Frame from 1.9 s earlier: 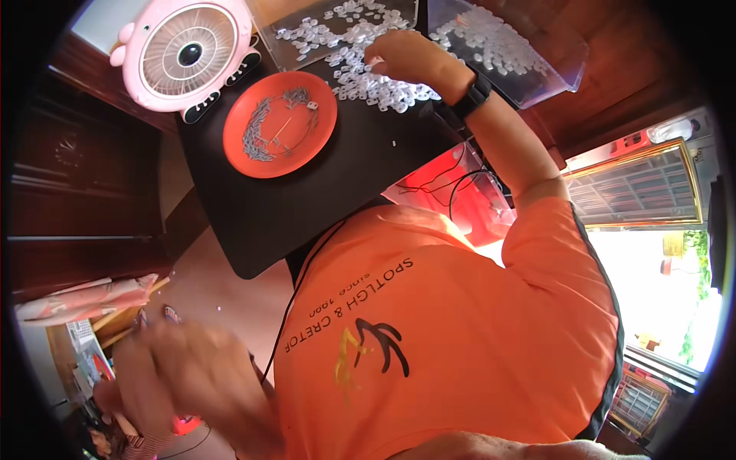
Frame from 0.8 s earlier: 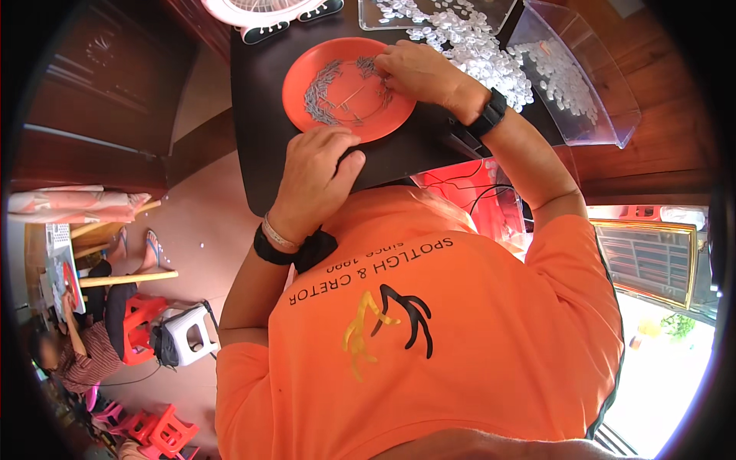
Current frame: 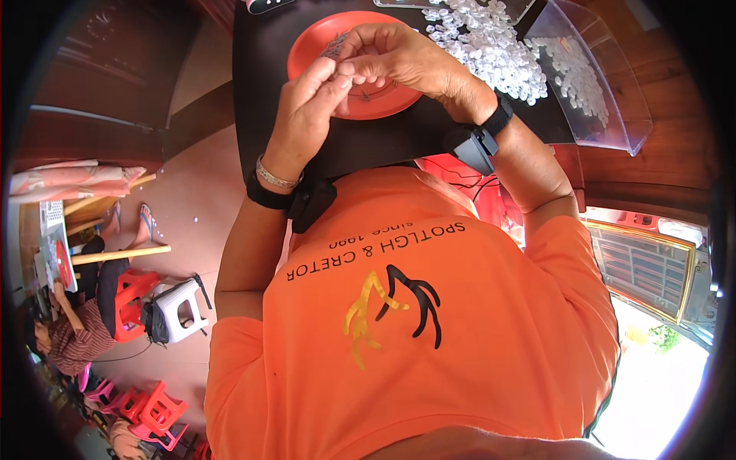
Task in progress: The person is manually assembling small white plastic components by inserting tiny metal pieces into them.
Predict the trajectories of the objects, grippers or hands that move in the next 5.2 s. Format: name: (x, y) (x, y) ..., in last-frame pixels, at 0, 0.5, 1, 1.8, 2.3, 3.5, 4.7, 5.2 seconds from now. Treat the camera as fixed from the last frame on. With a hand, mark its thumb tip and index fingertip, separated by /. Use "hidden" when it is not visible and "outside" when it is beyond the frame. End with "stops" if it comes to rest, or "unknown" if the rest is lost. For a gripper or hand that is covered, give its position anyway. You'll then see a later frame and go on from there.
white plastic two-hole base: hidden (307, 81) (318, 91) (349, 81) hidden (303, 107) (351, 76) (329, 71)
small metal pin: hidden hidden hidden hidden (348, 83) (313, 99) (363, 65) (335, 61)
white plastic two-hole cap: hidden hidden hidden hidden hidden hidden (398, 38) (359, 72)
left hand: (345, 76)/(348, 88) (298, 81)/(312, 93) (306, 88)/(319, 103) (349, 80)/(356, 96) (350, 89)/(350, 107) (304, 105)/(317, 109) (348, 70)/(365, 81) (325, 70)/(342, 80)
right hand: (343, 69)/(343, 68) (356, 76)/(361, 72) (358, 69)/(358, 64) (361, 60)/(360, 76) (353, 81)/(350, 87) (453, 27)/(452, 25) (409, 33)/(396, 28) (367, 76)/(361, 67)

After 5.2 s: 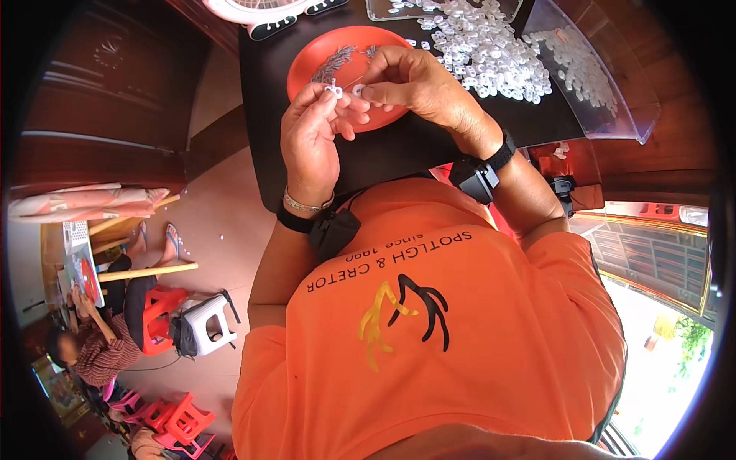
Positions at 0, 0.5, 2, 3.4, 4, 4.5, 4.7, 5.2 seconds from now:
white plastic two-hole base: (333, 90) (352, 99) (353, 99) (355, 112) hidden hidden hidden hidden
small metal pin: (333, 82) (353, 93) hidden hidden hidden hidden hidden hidden
white plastic two-hole cap: (359, 90) (354, 84) (352, 92) (355, 109) (358, 117) (359, 117) (359, 117) hidden
left hand: (325, 92)/(343, 99) (346, 97)/(355, 115) (351, 101)/(359, 117) (337, 108)/(358, 120) (342, 111)/(358, 118) (343, 111)/(357, 132) (344, 110)/(363, 124) (359, 111)/(376, 125)
right hand: (366, 93)/(360, 85) (367, 78)/(357, 74) (365, 93)/(359, 91) (359, 127)/(353, 102) (358, 130)/(354, 107) (361, 137)/(361, 118) (363, 134)/(372, 113) (371, 138)/(380, 120)

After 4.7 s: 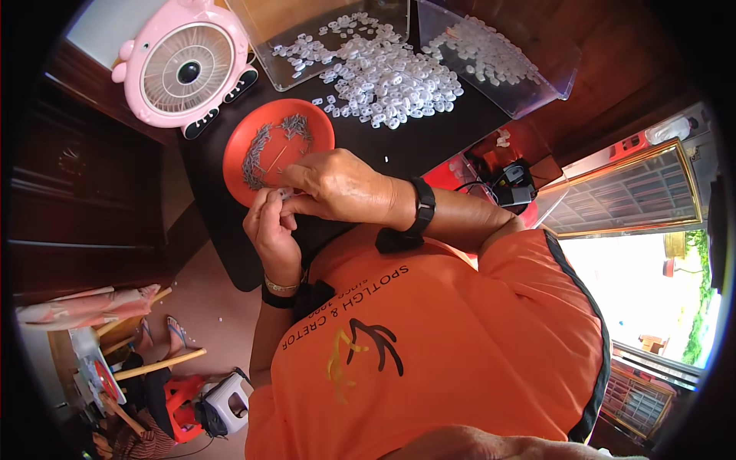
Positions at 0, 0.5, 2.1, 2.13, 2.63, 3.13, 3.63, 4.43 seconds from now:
white plastic two-hole base: hidden hidden hidden hidden hidden (290, 191) (275, 200) (273, 201)
left hand: (270, 191)/(290, 197) (281, 188)/(301, 195) (278, 196)/(296, 201) (279, 196)/(297, 201) (284, 197)/(302, 203) (289, 196)/(306, 203) (271, 202)/(283, 212) (269, 204)/(282, 209)
right hand: (291, 207)/(292, 186) (298, 209)/(300, 191) (371, 119)/(370, 110) (370, 118)/(371, 110) (363, 125)/(368, 116) (299, 188)/(300, 191) (288, 173)/(284, 170) (292, 153)/(292, 150)

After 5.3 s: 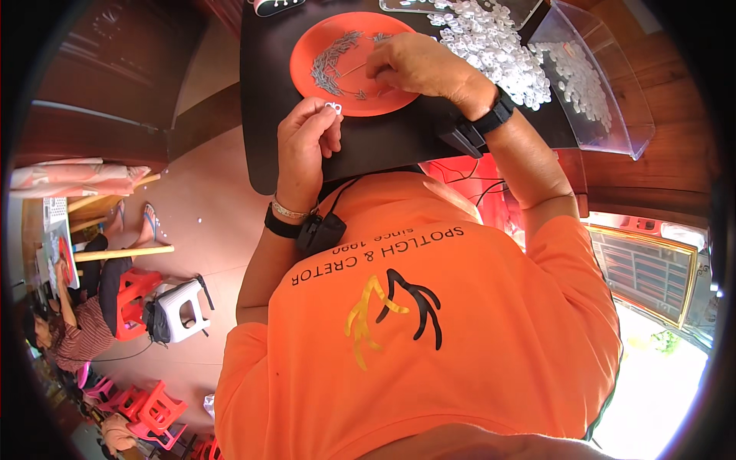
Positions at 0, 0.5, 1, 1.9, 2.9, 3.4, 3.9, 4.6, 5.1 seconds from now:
white plastic two-hole base: (333, 108) (337, 107) (349, 103) (357, 109) (346, 109) (355, 110) (355, 112) (367, 109) (352, 101)
small metal pin: hidden hidden hidden hidden (349, 103) (359, 103) (359, 105) (371, 103) (354, 95)
white plastic two-hole cap: hidden hidden hidden hidden hidden (484, 91) (476, 83) (429, 75) (396, 83)
left hand: (328, 109)/(339, 118) (330, 109)/(341, 120) (345, 104)/(351, 116) (353, 109)/(353, 127) (342, 109)/(343, 126) (348, 109)/(352, 126) (349, 112)/(354, 127) (363, 108)/(370, 120) (347, 102)/(360, 110)
right hand: (382, 73)/(375, 67) (374, 86)/(369, 84) (370, 75)/(361, 77) (359, 97)/(365, 105) (475, 49)/(476, 45) (486, 97)/(487, 90) (477, 88)/(481, 86) (433, 72)/(430, 81) (363, 109)/(355, 98)

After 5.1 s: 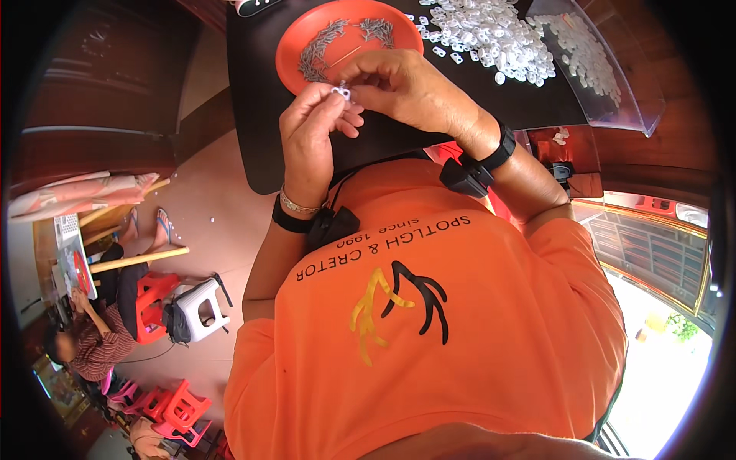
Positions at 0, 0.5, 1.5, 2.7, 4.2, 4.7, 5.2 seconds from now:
white plastic two-hole base: (342, 92) (327, 93) (338, 101) hidden hidden hidden hidden
small metal pin: (343, 85) (327, 85) (340, 94) hidden hidden hidden hidden
white plastic two-hole cap: (386, 68) (349, 84) (346, 84) (346, 95) hidden hidden hidden
left hand: (336, 93)/(351, 100) (318, 91)/(337, 103) (333, 100)/(338, 116) (336, 92)/(352, 98) (326, 96)/(347, 104) (329, 98)/(350, 107) (333, 99)/(352, 110)
right hand: (354, 98)/(346, 89) (357, 82)/(342, 77) (352, 79)/(346, 76) (351, 113)/(342, 89) unknown

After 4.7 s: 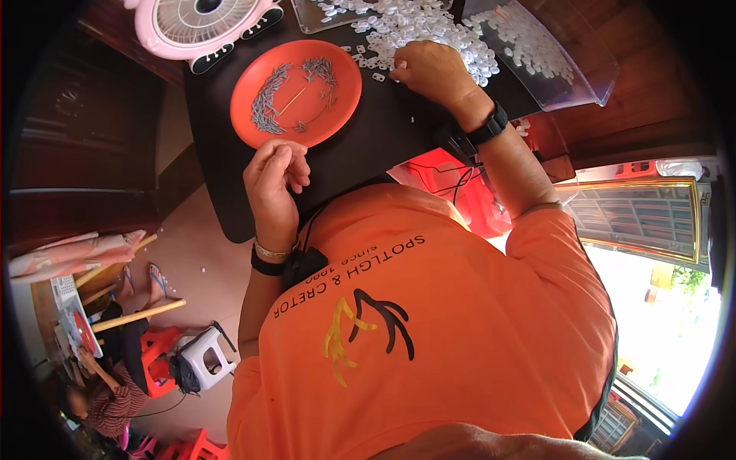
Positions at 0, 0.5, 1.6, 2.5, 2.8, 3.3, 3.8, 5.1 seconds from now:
white plastic two-hole base: hidden hidden hidden (283, 152) (281, 154) (284, 157) (283, 157) (296, 135)
left hand: (280, 145)/(301, 150) (284, 146)/(304, 152) (290, 145)/(309, 156) (278, 151)/(290, 159) (276, 154)/(287, 160) (279, 157)/(290, 162) (278, 157)/(289, 163) (292, 136)/(299, 147)
right hand: (395, 72)/(405, 69) (394, 73)/(403, 71) (313, 152)/(309, 140) (386, 71)/(379, 61) (333, 95)/(323, 87) (310, 119)/(303, 118) (307, 118)/(302, 113) (295, 127)/(288, 123)

